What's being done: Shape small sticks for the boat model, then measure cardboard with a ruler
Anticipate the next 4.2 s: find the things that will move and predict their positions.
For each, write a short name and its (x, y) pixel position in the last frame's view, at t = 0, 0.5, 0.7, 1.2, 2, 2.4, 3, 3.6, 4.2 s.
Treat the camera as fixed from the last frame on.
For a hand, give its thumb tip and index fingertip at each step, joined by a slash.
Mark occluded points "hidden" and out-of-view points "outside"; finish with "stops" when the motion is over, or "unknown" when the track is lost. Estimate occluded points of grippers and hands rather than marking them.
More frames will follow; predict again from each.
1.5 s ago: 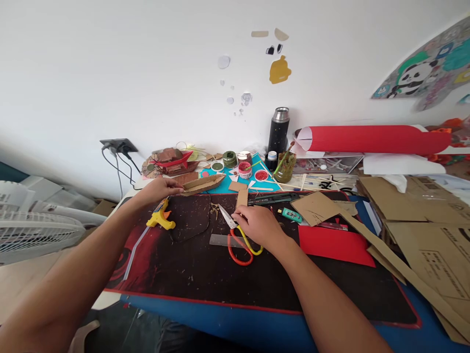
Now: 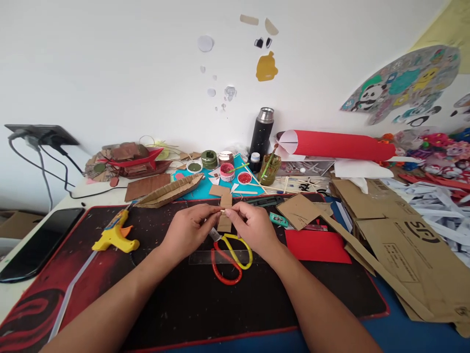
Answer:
small wooden stick: (222, 210) (220, 213) (220, 215) (219, 212) (219, 212) (219, 223) (225, 210) (222, 212) (220, 214)
left hand: (220, 214)/(225, 214) (217, 216)/(219, 219) (219, 217)/(220, 225) (220, 210)/(217, 215) (218, 201)/(217, 203) (225, 216)/(218, 220) (233, 221)/(223, 233) (218, 218)/(216, 222) (220, 218)/(215, 230)
right hand: (226, 211)/(227, 218) (223, 215)/(227, 224) (223, 214)/(227, 225) (220, 213)/(227, 228) (220, 213)/(222, 225) (217, 219)/(220, 229) (224, 209)/(223, 217) (223, 211)/(223, 215) (224, 216)/(219, 218)

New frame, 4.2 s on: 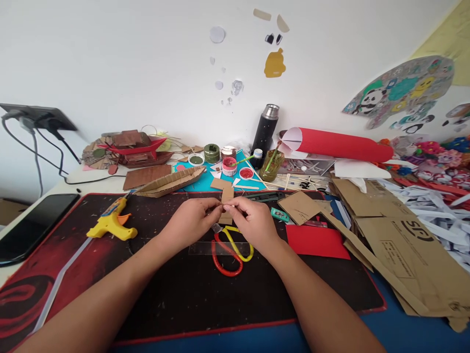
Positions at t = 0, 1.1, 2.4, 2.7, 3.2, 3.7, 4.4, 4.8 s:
left hand: (224, 207)/(217, 220) (227, 205)/(221, 218) (219, 206)/(215, 213) (220, 205)/(215, 216) (222, 199)/(220, 216) (222, 206)/(225, 214) (219, 209)/(221, 216) (220, 206)/(225, 216)
right hand: (227, 206)/(222, 208) (229, 203)/(221, 206) (226, 207)/(224, 212) (225, 207)/(222, 212) (228, 205)/(225, 209) (226, 207)/(225, 213) (224, 209)/(224, 217) (227, 206)/(224, 212)

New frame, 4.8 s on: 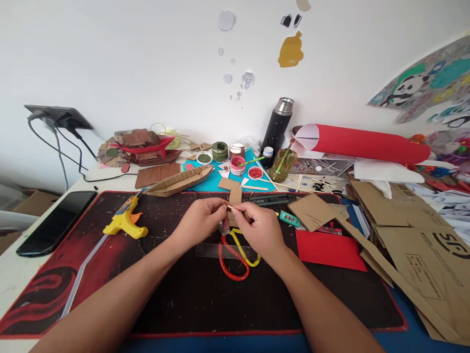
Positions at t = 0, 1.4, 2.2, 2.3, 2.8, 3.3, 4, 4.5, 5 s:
left hand: (227, 209)/(232, 219) (227, 206)/(226, 217) (219, 193)/(218, 185) (223, 196)/(222, 185) (227, 208)/(233, 204) (225, 210)/(227, 215) (228, 209)/(230, 217) (230, 208)/(231, 215) (226, 213)/(227, 213)
right hand: (234, 209)/(231, 215) (235, 207)/(232, 215) (231, 205)/(233, 223) (232, 204)/(234, 222) (233, 205)/(235, 223) (231, 210)/(241, 228) (230, 211)/(236, 227) stops

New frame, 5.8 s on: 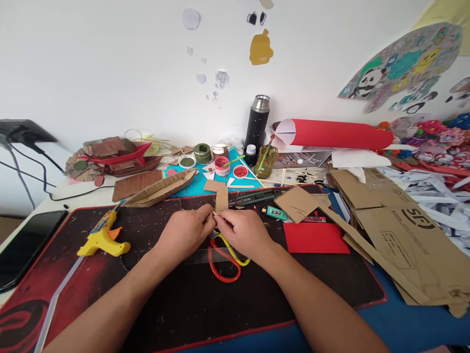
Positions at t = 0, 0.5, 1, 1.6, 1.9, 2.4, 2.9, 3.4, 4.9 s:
left hand: (211, 216)/(207, 223) (215, 212)/(211, 227) (210, 220)/(204, 229) (214, 215)/(209, 230) (210, 222)/(207, 232) (210, 220)/(203, 233) (216, 207)/(211, 226) (215, 210)/(216, 219) (215, 213)/(218, 212)

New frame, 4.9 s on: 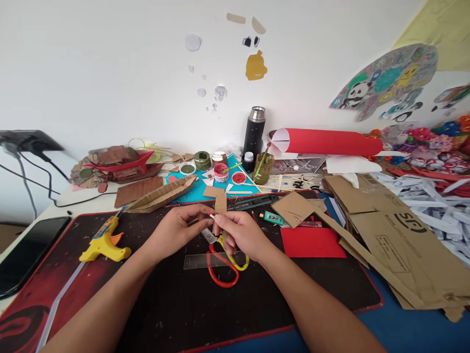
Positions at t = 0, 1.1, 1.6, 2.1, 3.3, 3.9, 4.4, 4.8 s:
left hand: (213, 218)/(217, 217) (209, 217)/(213, 216) (209, 217)/(212, 218) (210, 216)/(217, 214) (204, 216)/(210, 221) (211, 218)/(212, 226) (199, 198)/(198, 204) (194, 201)/(181, 220)
right hand: (211, 215)/(217, 235) (212, 219)/(216, 236) (210, 218)/(215, 236) (213, 213)/(217, 233) (213, 215)/(220, 234) (215, 216)/(224, 233) (217, 216)/(226, 231) (219, 211)/(228, 226)

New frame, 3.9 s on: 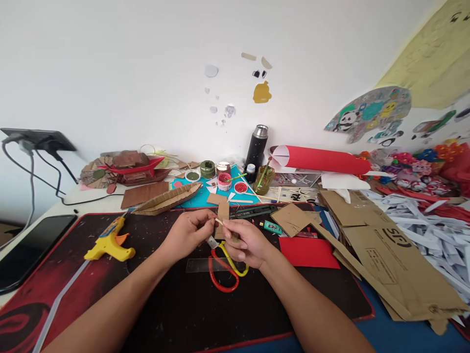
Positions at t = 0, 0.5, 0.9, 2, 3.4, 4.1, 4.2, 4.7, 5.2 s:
left hand: (217, 221)/(216, 230) (207, 203)/(205, 208) (203, 205)/(188, 223) (220, 217)/(214, 227) (224, 220)/(227, 200) (224, 220)/(227, 201) (224, 221)/(227, 201) (227, 216)/(228, 212) (229, 222)/(218, 232)
right hand: (222, 220)/(228, 237) (223, 220)/(230, 235) (225, 216)/(231, 231) (224, 212)/(225, 229) (213, 229)/(214, 237) (212, 231)/(212, 236) (211, 231)/(212, 235) (216, 225)/(216, 230) (219, 221)/(221, 225)

